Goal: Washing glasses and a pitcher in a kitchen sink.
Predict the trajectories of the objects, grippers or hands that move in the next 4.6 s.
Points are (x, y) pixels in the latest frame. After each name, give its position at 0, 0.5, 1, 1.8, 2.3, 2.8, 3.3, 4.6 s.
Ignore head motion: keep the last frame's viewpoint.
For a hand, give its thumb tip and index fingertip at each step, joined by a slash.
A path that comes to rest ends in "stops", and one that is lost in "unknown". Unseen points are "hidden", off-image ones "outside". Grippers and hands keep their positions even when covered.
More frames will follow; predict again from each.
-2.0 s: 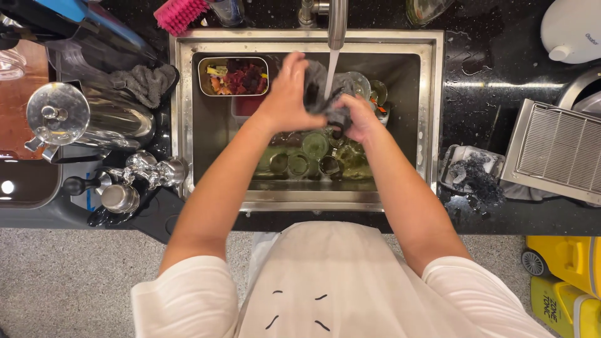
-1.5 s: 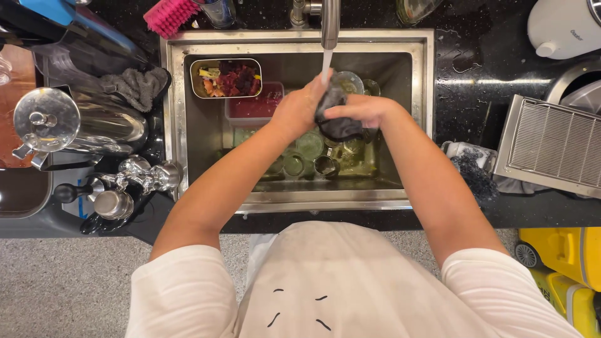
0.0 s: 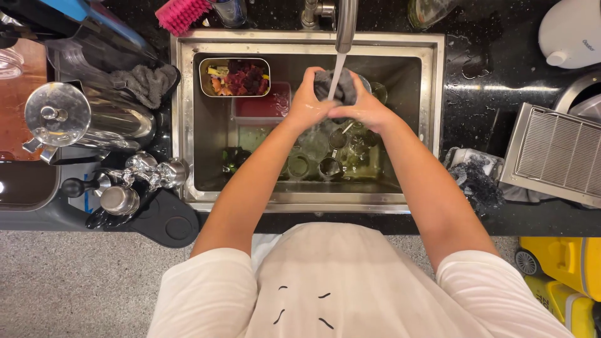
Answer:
dark gray cloth: (334, 86) (335, 103) (326, 120) (335, 106) (327, 113) (324, 114) (335, 119) (246, 175)
left hand: (334, 103)/(323, 74) (320, 119)/(326, 61) (323, 109)/(326, 103) (319, 105)/(344, 85) (325, 102)/(334, 87) (314, 112)/(317, 108) (323, 135)/(311, 115) (264, 139)/(276, 120)
right hand: (333, 115)/(340, 71) (341, 125)/(336, 113) (320, 136)/(321, 112) (322, 128)/(324, 123) (315, 128)/(314, 120) (309, 129)/(324, 119) (357, 124)/(353, 126) (286, 178)/(292, 131)

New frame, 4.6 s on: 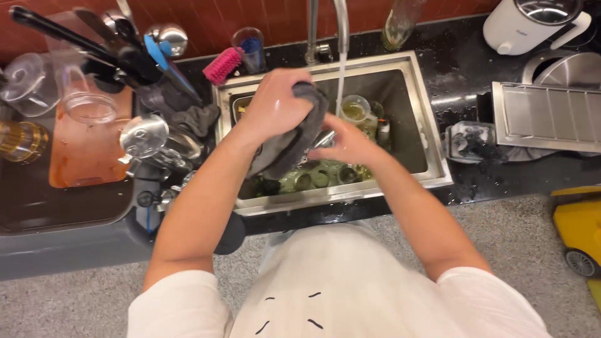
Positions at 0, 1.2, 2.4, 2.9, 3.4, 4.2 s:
dark gray cloth: (293, 133) (284, 148) (304, 133) (322, 157) (321, 128) (341, 152)
left hand: (304, 101)/(310, 88) (233, 102)/(230, 100) (286, 125)/(257, 94) (299, 135)/(301, 124) (327, 158)/(317, 115) (334, 140)/(333, 138)
right hand: (318, 156)/(316, 118) (338, 156)/(348, 151) (317, 128)/(314, 116) (325, 140)/(318, 131) (341, 122)/(338, 99) (327, 157)/(329, 157)

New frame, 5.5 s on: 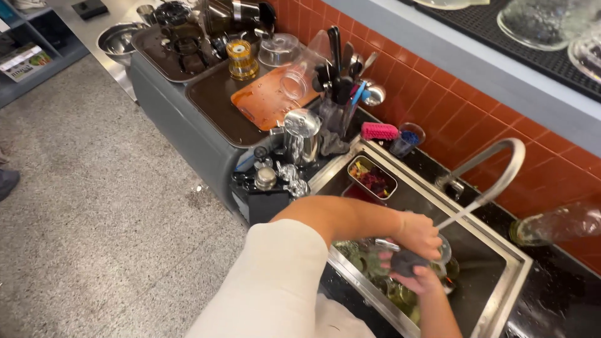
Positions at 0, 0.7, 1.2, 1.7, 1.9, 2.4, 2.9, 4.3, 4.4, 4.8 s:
dark gray cloth: (409, 261) (384, 238) (386, 232) (392, 251) (386, 257) (380, 288) (389, 260) (273, 199) (249, 203) (180, 206)
left hand: (424, 250)/(430, 249) (397, 242)/(395, 237) (394, 241)/(394, 225) (396, 257)/(402, 236) (380, 271)/(411, 236) (409, 282)/(417, 274) (399, 270)/(405, 262) (177, 206)/(176, 201) (141, 207)/(140, 202) (86, 195)/(80, 192)
right hand: (415, 266)/(390, 243) (408, 247)/(410, 243) (400, 245)/(407, 239) (401, 263)/(405, 243) (403, 274)/(402, 257) (402, 295)/(398, 282) (402, 276)/(413, 265) (245, 202)/(253, 187) (220, 193)/(228, 183) (140, 185)/(145, 183)

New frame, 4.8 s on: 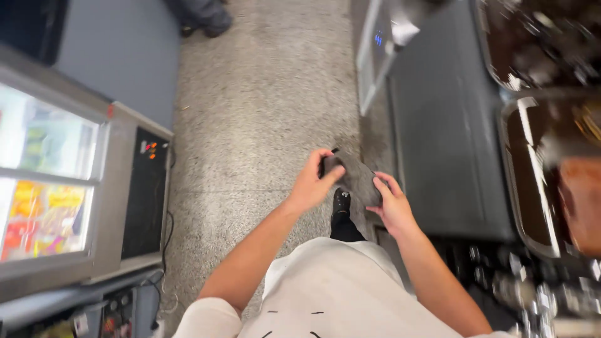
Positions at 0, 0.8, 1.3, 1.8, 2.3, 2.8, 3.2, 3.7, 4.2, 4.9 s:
dark gray cloth: (352, 176) (305, 108) outside outside hidden hidden hidden hidden hidden hidden
left hand: (337, 169)/(331, 157) (299, 79)/(285, 77) (284, 21)/(282, 26) (320, 82)/(315, 86) (397, 190)/(396, 190) (454, 315)/(450, 314) outside outside outside outside
right hand: (376, 180)/(375, 173) (315, 64)/(312, 69) outside (333, 181)/(335, 182) (353, 254)/(350, 250) outside outside outside outside outside

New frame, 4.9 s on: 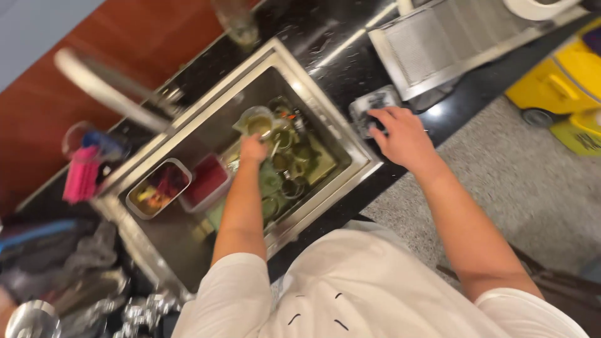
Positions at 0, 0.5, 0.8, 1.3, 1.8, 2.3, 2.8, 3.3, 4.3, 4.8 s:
clear plastic pitcher: (257, 124) (251, 136) (260, 153) (276, 159) (270, 180) (236, 180) (247, 178) (240, 174) (241, 160) (231, 171)
dark scouring pad: (377, 115) (387, 117) (384, 116) (400, 100) (270, 159) (248, 179) (268, 169) (253, 177) (260, 138) (254, 165)
left hand: (267, 145)/(260, 136) (255, 137)/(244, 146) (236, 150)/(241, 160) (237, 158)/(262, 157) (229, 174)/(256, 160) (205, 179)/(228, 160) (199, 175)/(226, 163) (243, 180)/(234, 167) (224, 170)/(231, 159) (239, 177)/(235, 164)
right hand: (373, 130)/(372, 112) (380, 111)/(386, 112) (383, 104)/(392, 111) (397, 92)/(406, 87) (274, 164)/(267, 144) (253, 187)/(237, 157) (264, 178)/(260, 165) (255, 182)/(243, 168) (261, 148)/(250, 146) (260, 172)/(246, 146)

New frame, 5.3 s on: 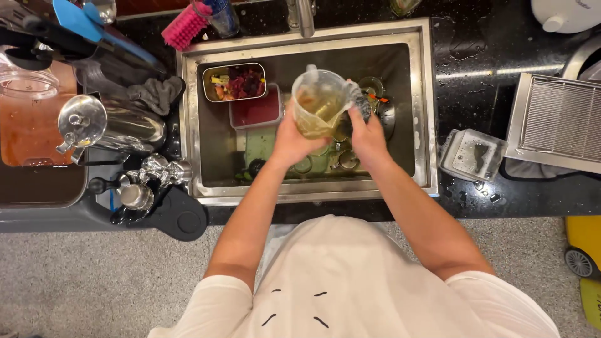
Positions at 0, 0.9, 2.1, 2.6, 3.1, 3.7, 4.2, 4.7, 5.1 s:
clear plastic pitcher: (319, 103) (295, 131) (302, 141) (295, 137) (304, 133) (304, 133) (309, 124) (302, 104) (294, 91)
dark scouring pad: (358, 100) (321, 156) hidden hidden hidden (317, 158) (482, 146) (466, 164) (466, 164)
left hand: (330, 136)/(304, 89) (294, 155)/(305, 120) (288, 115)/(292, 115) (289, 113)/(274, 119) (295, 110)/(284, 119) (286, 108)/(293, 117) (294, 108)/(273, 109) (318, 119)/(284, 87) (311, 108)/(276, 69)
right hand: (355, 102)/(348, 89) (321, 138)/(307, 141) (314, 174)/(299, 149) (326, 181)/(302, 159) (305, 147)/(298, 142) (319, 161)/(310, 149) (489, 151)/(492, 143) (333, 33)/outside (321, 43)/(315, 29)

